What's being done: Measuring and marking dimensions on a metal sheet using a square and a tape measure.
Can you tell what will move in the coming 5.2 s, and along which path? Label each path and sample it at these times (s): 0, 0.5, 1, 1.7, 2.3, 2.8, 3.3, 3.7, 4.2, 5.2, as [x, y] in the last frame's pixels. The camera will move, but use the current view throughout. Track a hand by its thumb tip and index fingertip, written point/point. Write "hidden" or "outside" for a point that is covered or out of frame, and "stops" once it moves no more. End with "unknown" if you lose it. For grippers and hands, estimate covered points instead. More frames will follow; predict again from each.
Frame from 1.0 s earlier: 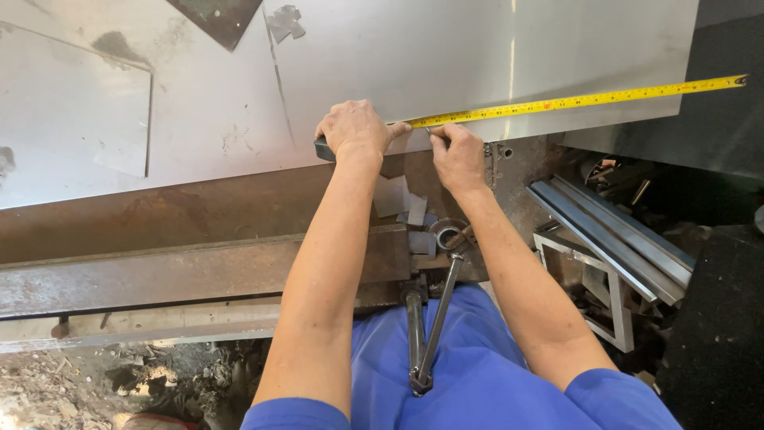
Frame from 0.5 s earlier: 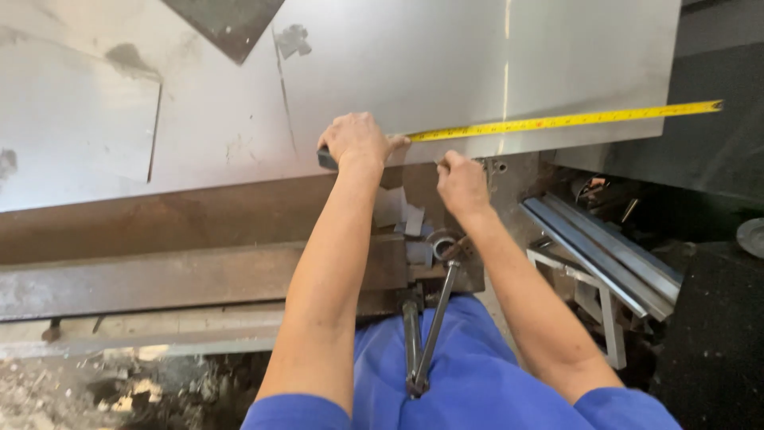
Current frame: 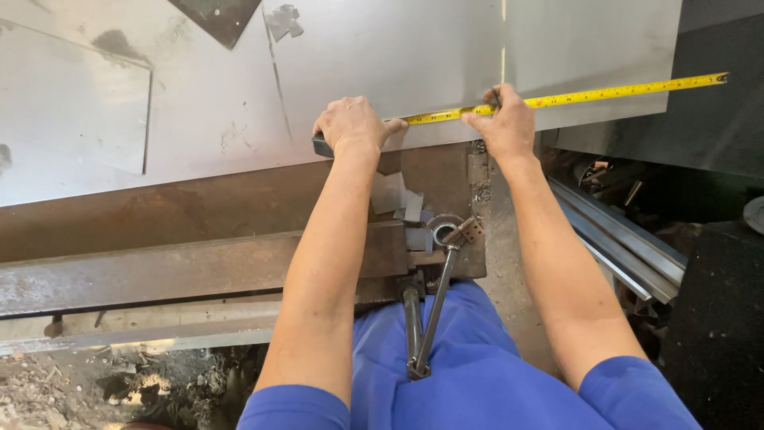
yellow tape measure: [451, 115] [448, 116] [447, 115] [439, 113] [374, 140] [363, 142] [360, 142] [343, 144] stops
thin metal scriber: [497, 98] [498, 98] [497, 96] [545, 95] [474, 116] [469, 114] [470, 114] [454, 111] stops
left hand: [409, 129]/[358, 123] [410, 129]/[357, 122] [408, 129]/[357, 123] [347, 135]/[293, 135] [295, 162]/[247, 158] [284, 162]/[235, 161] [266, 164]/[219, 163] [248, 167]/[200, 164] stops
right hand: [466, 114]/[490, 97] [461, 117]/[489, 106] [459, 117]/[490, 106] [510, 106]/[537, 95] [452, 126]/[472, 122] [447, 126]/[466, 120] [453, 126]/[467, 121] [434, 129]/[450, 121] stops

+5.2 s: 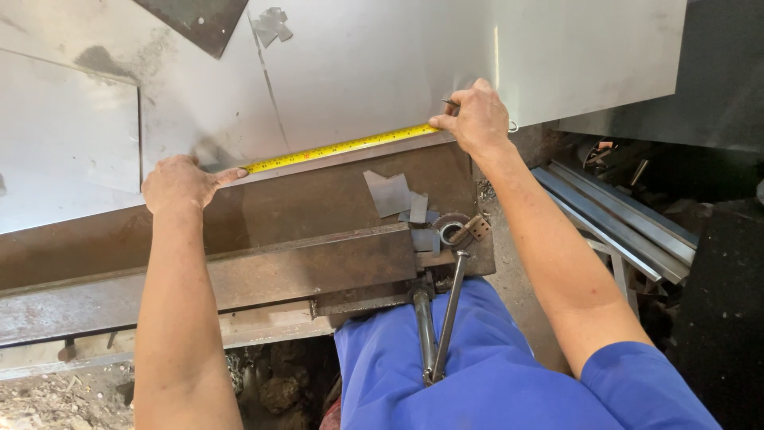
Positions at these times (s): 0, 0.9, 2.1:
yellow tape measure: [339, 147] [335, 164] [340, 151]
thin metal scriber: [450, 103] [455, 146] [449, 114]
right hand: [432, 123]/[451, 116] [437, 160]/[457, 157] [434, 130]/[451, 123]

